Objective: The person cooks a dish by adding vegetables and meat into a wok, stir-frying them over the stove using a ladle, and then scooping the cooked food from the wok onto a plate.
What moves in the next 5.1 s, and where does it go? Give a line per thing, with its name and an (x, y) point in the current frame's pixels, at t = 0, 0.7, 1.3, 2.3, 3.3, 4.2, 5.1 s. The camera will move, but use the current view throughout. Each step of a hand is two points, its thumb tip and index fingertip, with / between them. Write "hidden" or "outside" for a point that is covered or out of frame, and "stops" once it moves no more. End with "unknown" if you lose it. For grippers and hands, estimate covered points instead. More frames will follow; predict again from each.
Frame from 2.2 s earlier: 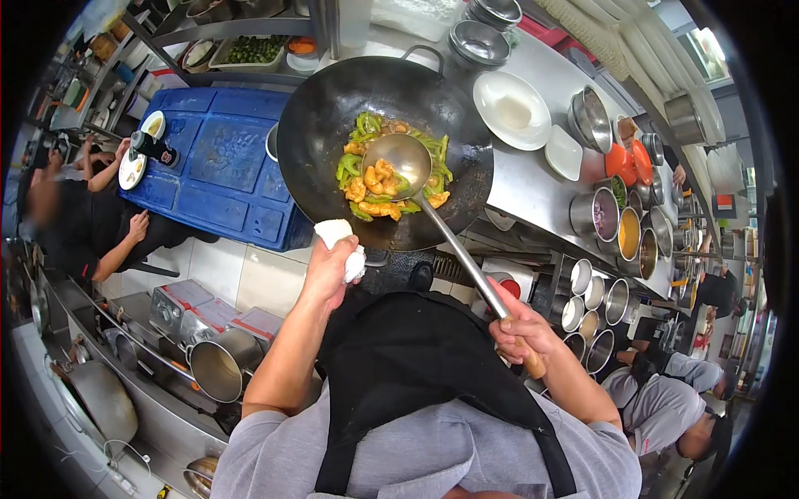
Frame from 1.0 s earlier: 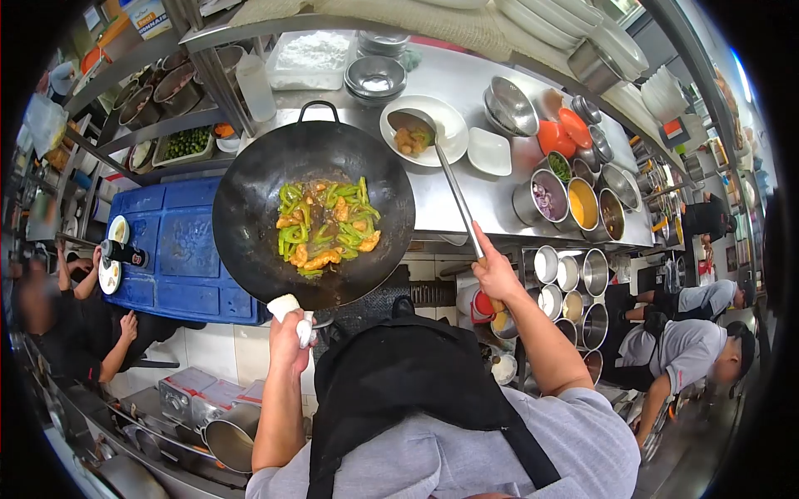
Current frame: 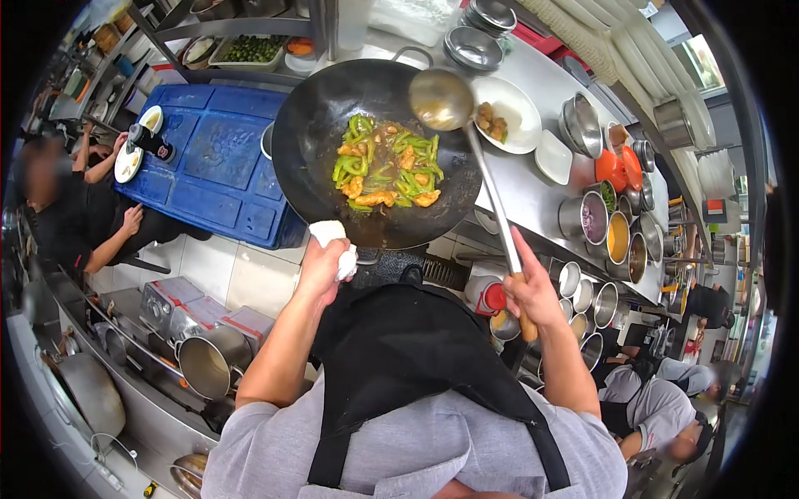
long steel ladle with wooden handle: (478, 156) (406, 183) (432, 169) (460, 162) (454, 182) (533, 167) (537, 171)
stir-fried green peppers and meat: (388, 165) (369, 178) (380, 169) (376, 169) (389, 168) stops
right hand: (509, 287)/(513, 233) (460, 291)/(452, 247) (464, 279)/(468, 228) (479, 273)/(487, 223) (477, 320)/(488, 264) (521, 263)/(540, 219) (526, 274)/(544, 232)

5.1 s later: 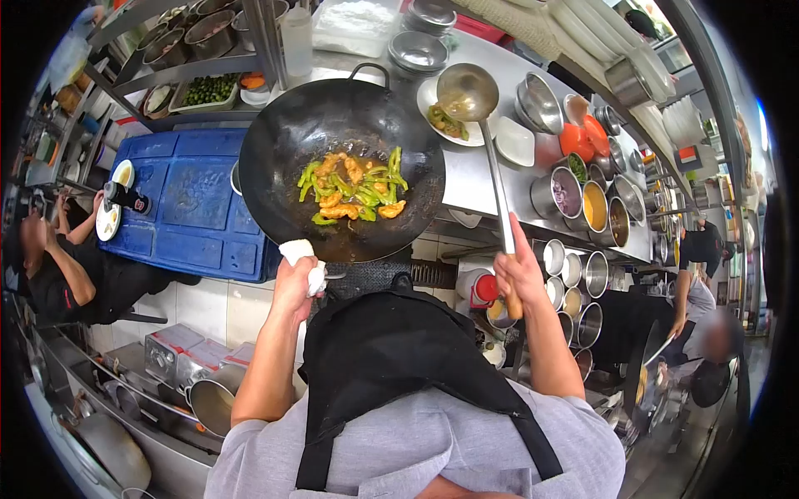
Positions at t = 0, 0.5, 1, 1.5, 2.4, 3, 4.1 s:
large black wok: (342, 170) (337, 171) (336, 170) (344, 172) (331, 170) (342, 196) (359, 274)
long steel ladle with wooden handle: (492, 160) (439, 192) (457, 204) (489, 159) (432, 189) (447, 260) (393, 324)
white cloth: (302, 259) (300, 258) (302, 259) (305, 260) (300, 263) (317, 275) (359, 342)
stir-fried green peppers and meat: (352, 186) (349, 187) (345, 188) (347, 188) (339, 187) (347, 222) (330, 248)
left hand: (313, 257)/(314, 255) (312, 258)/(311, 255) (313, 259)/(313, 254) (315, 260)/(315, 257) (311, 264)/(309, 257) (321, 262)/(327, 267) (370, 335)/(369, 335)
right hand: (500, 262)/(511, 218) (480, 282)/(475, 235) (497, 316)/(497, 268) (483, 236)/(498, 202) (460, 301)/(467, 248) (551, 348)/(531, 301) (440, 349)/(423, 324)

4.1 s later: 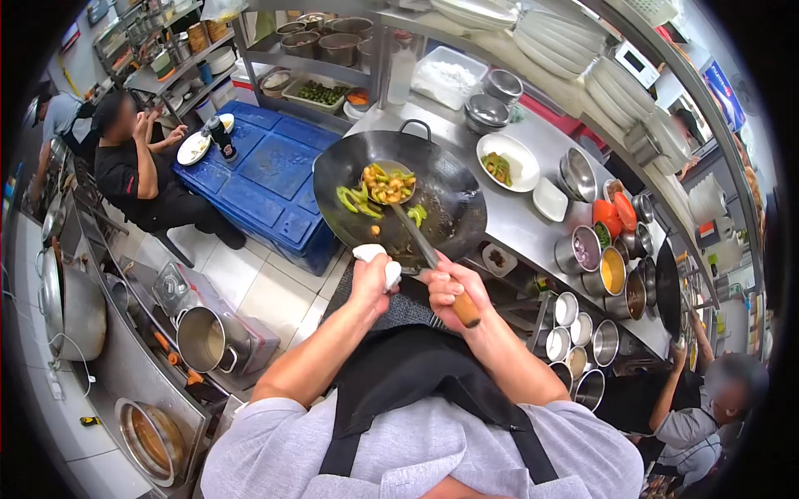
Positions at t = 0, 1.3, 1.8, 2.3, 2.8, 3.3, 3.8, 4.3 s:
large black wok: (399, 200) (487, 151) (518, 136) (527, 123) (536, 125) (545, 127) stops
long steel ladle with wooden handle: (412, 230) (571, 235) (587, 219) (556, 177) (548, 184) (565, 185) (604, 205) (582, 204)
white cloth: (377, 259) (435, 193) (475, 161) (485, 133) (497, 133) (512, 136) stops
stir-fried green peppers and meat: (385, 188) (562, 199) stops
left hand: (388, 256)/(387, 256) (440, 189)/(440, 193) (480, 160)/(480, 165) (492, 139)/(490, 138) (503, 137)/(501, 135) (520, 138)/(517, 140) stops
right hand: (441, 263)/(434, 244) (554, 287)/(571, 266) (566, 284)/(584, 260) (538, 246)/(553, 225) (582, 260)/(578, 229) (586, 259)/(585, 231) (644, 272)/(636, 245) (602, 274)/(601, 246)

